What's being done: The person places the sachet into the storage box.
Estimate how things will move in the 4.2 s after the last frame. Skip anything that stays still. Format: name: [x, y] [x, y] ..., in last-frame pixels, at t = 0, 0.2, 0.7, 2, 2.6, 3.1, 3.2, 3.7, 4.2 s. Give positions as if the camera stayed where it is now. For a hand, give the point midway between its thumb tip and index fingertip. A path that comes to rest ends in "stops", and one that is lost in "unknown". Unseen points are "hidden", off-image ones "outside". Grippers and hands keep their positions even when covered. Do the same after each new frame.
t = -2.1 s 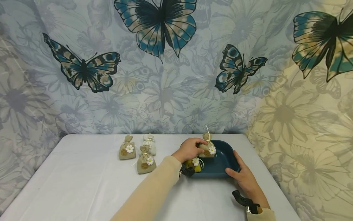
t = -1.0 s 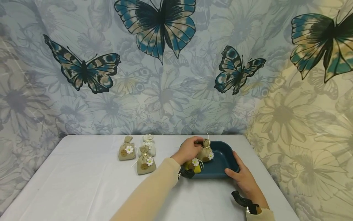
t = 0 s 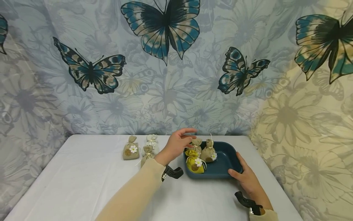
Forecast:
left hand: [199, 135] [195, 134] [180, 137] [147, 158] [152, 162] [151, 162] [152, 162] [154, 164] [156, 165]

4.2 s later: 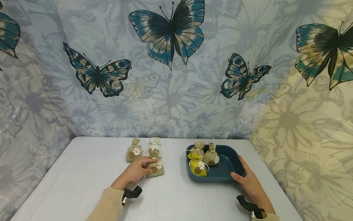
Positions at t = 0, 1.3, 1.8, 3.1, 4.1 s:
burlap sachet with white flower: [155, 166] [159, 169] [163, 166] [196, 161] [213, 163]
left hand: [159, 167] [163, 167] [167, 164] [198, 158] [217, 162]

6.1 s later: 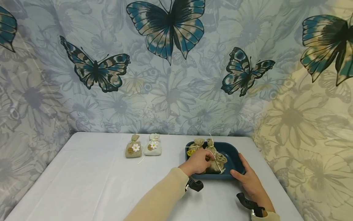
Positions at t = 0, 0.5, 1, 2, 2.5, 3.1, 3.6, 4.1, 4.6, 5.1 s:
left hand: [219, 163] [219, 160] [208, 147] [163, 130] [142, 133] [133, 139] [138, 147] [139, 150] [139, 151] [140, 152]

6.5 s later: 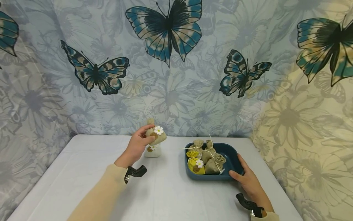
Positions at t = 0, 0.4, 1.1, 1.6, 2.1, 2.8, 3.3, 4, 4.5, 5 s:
burlap sachet with white flower: [156, 134] [171, 131] [192, 133] [207, 137] [216, 146] [220, 149] [220, 151] stops
left hand: [159, 132] [175, 129] [198, 131] [213, 136] [223, 144] [226, 147] [226, 150] [224, 148] [220, 143] [195, 144]

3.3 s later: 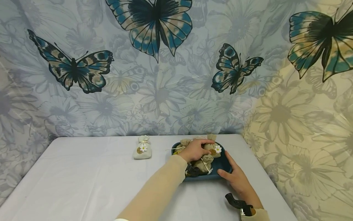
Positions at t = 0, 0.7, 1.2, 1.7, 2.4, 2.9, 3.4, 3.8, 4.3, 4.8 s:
left hand: [219, 148] [217, 147] [213, 142] [188, 145] [157, 142] [144, 141] [142, 141] [145, 146] [146, 149] [148, 153]

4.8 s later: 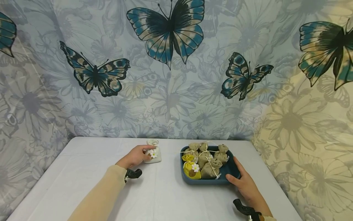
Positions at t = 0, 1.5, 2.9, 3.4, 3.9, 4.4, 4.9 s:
white sachet with white flower: [153, 154] [156, 150] [199, 144] [222, 153] [233, 163] [229, 162] [228, 162]
left hand: [158, 154] [159, 147] [203, 140] [225, 150] [236, 161] stops

